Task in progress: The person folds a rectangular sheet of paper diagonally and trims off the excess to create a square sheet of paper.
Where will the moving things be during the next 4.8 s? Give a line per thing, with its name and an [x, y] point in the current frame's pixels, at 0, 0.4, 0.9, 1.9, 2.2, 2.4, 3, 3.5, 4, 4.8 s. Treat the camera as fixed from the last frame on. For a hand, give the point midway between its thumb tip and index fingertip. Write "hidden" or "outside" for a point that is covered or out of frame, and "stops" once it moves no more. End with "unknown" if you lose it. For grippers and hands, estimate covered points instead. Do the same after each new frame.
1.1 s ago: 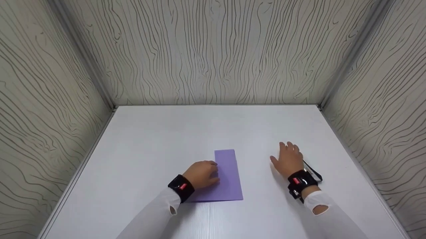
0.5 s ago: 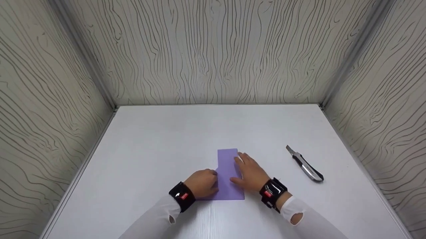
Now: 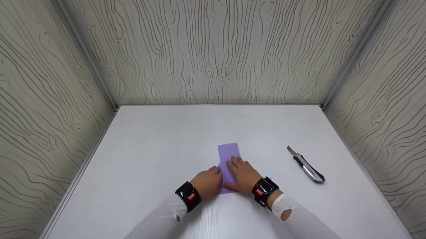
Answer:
large purple paper sheet with diagonal fold: [220, 188] [223, 176] [229, 172] [229, 169] [229, 164] [231, 167] [229, 163] [230, 158] [234, 157] [225, 163]
narrow purple paper strip: [231, 166] [237, 166] [253, 165] [264, 163] stops
left hand: [226, 184] [225, 185] [223, 182] [228, 174] [229, 173] [230, 175] [218, 162] [225, 164] [223, 166] [207, 166]
right hand: [232, 178] [237, 178] [252, 176] [244, 164] [236, 164] [235, 171] [242, 165] [245, 158] [252, 164] [253, 178]

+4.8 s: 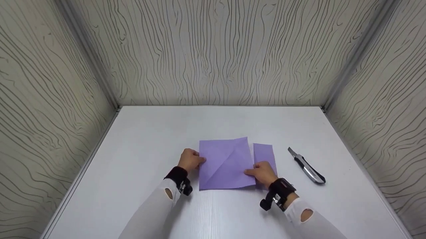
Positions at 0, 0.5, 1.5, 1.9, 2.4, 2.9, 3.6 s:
left hand: [208, 166] [207, 165] [226, 177] [227, 176] [218, 183] [214, 187] [210, 188]
right hand: [253, 179] [249, 183] [247, 175] [230, 175] [233, 170] [236, 164] [247, 155]

